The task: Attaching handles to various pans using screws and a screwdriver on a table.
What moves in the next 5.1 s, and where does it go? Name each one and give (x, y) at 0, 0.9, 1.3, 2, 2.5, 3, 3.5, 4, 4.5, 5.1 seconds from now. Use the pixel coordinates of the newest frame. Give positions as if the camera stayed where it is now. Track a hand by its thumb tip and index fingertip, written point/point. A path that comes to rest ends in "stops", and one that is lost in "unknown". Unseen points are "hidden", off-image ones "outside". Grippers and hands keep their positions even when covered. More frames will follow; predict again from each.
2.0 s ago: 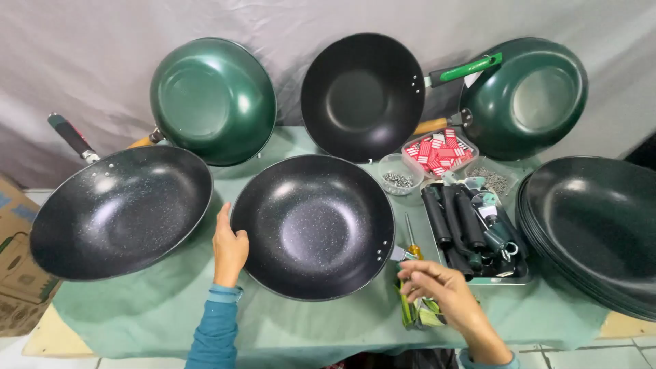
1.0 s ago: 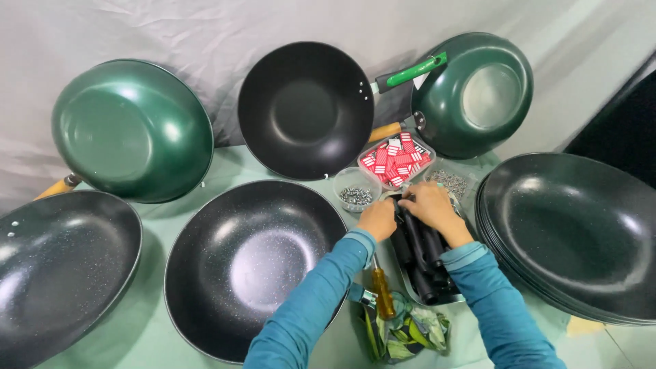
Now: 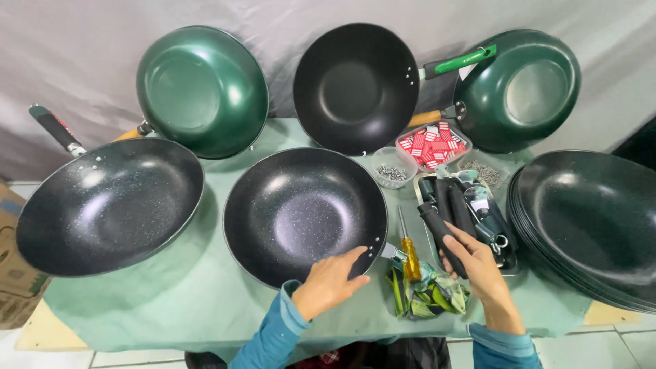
black speckled wok: (305, 217) (289, 217) (289, 218) (293, 219) (293, 220) (292, 221) (293, 219) (296, 219) (294, 218) (290, 215)
black tubular handle grip: (443, 239) (452, 207) (441, 190) (453, 175) (443, 183) (438, 179) (428, 180) (435, 183) (436, 187) (429, 200)
left hand: (366, 278)/(364, 247) (347, 232)/(348, 208) (351, 236)/(352, 209) (357, 236)/(358, 207) (357, 239)/(356, 195) (351, 241)/(368, 194) (355, 238)/(363, 192) (360, 242)/(371, 194) (384, 208)/(387, 172) (401, 219)/(399, 189)
right hand: (447, 239)/(444, 223) (487, 209)/(483, 190) (472, 189)/(474, 169) (484, 180)/(500, 137) (478, 184)/(494, 136) (468, 175)/(498, 117) (430, 179)/(436, 150) (395, 193)/(388, 182) (392, 195)/(395, 170) (396, 218)/(406, 185)

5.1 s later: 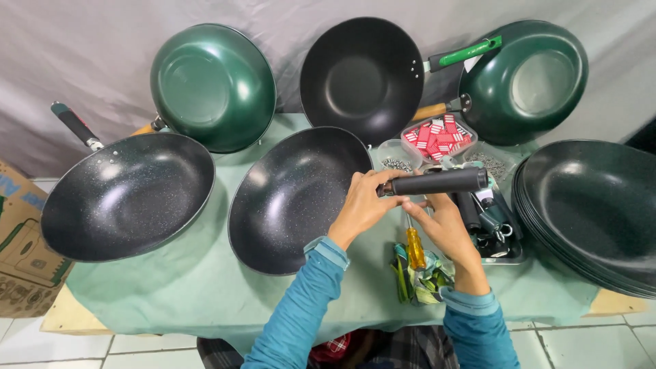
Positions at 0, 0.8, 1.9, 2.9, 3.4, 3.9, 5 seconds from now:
black tubular handle grip: (436, 182) (425, 169) (423, 168) (421, 173) stops
eye bolt with green end cap: (495, 216) (496, 217) (553, 224) (489, 158) (484, 154) (477, 157) (484, 161)
left hand: (408, 203)/(406, 174) (395, 192)/(392, 167) (392, 193)/(389, 164) (395, 195)/(391, 169) (392, 193)/(388, 166) (393, 193)/(388, 166) (396, 195)/(392, 169)
right hand: (404, 202)/(413, 170) (505, 241)/(510, 235) (582, 238)/(568, 246) (542, 131)/(530, 136) (496, 162)/(501, 132) (480, 164)/(496, 145) (518, 152)/(521, 132)

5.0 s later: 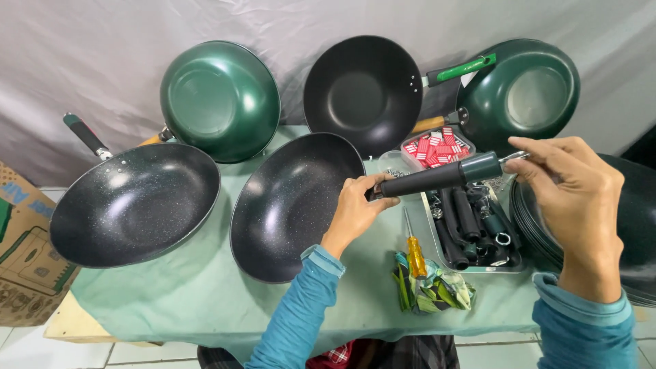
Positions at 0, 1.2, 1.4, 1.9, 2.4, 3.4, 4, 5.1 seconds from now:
black tubular handle grip: (420, 181) (419, 184) (418, 184) (418, 198) (418, 200) (411, 190) stops
eye bolt with green end cap: (481, 167) (476, 174) (474, 175) (474, 196) (471, 199) (465, 184) stops
left hand: (397, 202)/(393, 178) (395, 203)/(393, 179) (395, 203)/(393, 179) (394, 212)/(391, 189) (393, 213)/(392, 193) (388, 207)/(385, 184) stops
right hand: (512, 159)/(514, 141) (512, 173)/(508, 146) (534, 188)/(509, 144) (500, 191)/(497, 204) (494, 204)/(491, 184) (490, 200)/(484, 165) (491, 179)/(485, 178) (484, 169)/(487, 168)

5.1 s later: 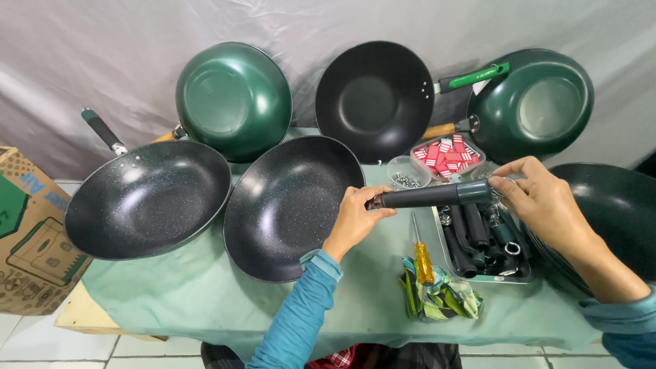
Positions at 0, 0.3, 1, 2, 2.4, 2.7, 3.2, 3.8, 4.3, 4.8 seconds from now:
black tubular handle grip: (419, 197) (419, 198) (422, 202) (428, 237) stops
eye bolt with green end cap: (474, 192) (475, 195) (476, 199) (473, 246) stops
left hand: (394, 213)/(393, 192) (395, 213)/(393, 191) (394, 217)/(394, 195) (402, 242)/(403, 225) (469, 264)/(465, 230) (469, 254)/(465, 235) stops
right hand: (494, 181)/(498, 180) (498, 195)/(497, 179) (498, 192)/(500, 196) (487, 243)/(491, 252) (485, 246)/(488, 254) (489, 247)/(487, 239) (496, 266)/(488, 240) (487, 239)/(489, 261) (493, 264)/(490, 243) (486, 241)/(483, 251)

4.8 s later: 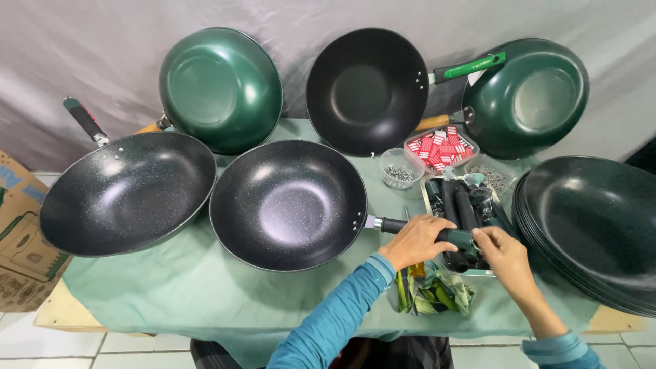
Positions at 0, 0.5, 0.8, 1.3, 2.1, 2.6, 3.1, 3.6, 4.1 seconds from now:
right hand: (477, 232)/(474, 243) (479, 244)/(478, 252) (478, 238)/(479, 232) (479, 244)/(490, 267) (478, 244)/(476, 257) (476, 250)/(475, 248) (477, 240)/(475, 261) (476, 238)/(473, 258) (475, 245)/(479, 264)

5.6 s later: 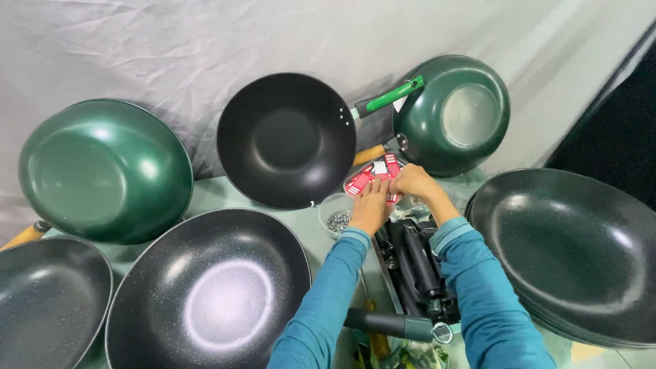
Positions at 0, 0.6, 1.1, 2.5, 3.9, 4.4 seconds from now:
red and white paper tag: hidden (385, 192) (385, 201) (377, 239) (380, 211) (379, 214)
left hand: (391, 208)/(388, 180) (387, 199)/(384, 192) (387, 205)/(387, 197) (370, 236)/(380, 227) (375, 209)/(382, 201) (375, 212)/(381, 205)
right hand: (391, 191)/(391, 189) (437, 196)/(438, 198) (438, 189)/(442, 189) (435, 179)/(436, 180) (429, 193)/(432, 193) (436, 183)/(434, 184)

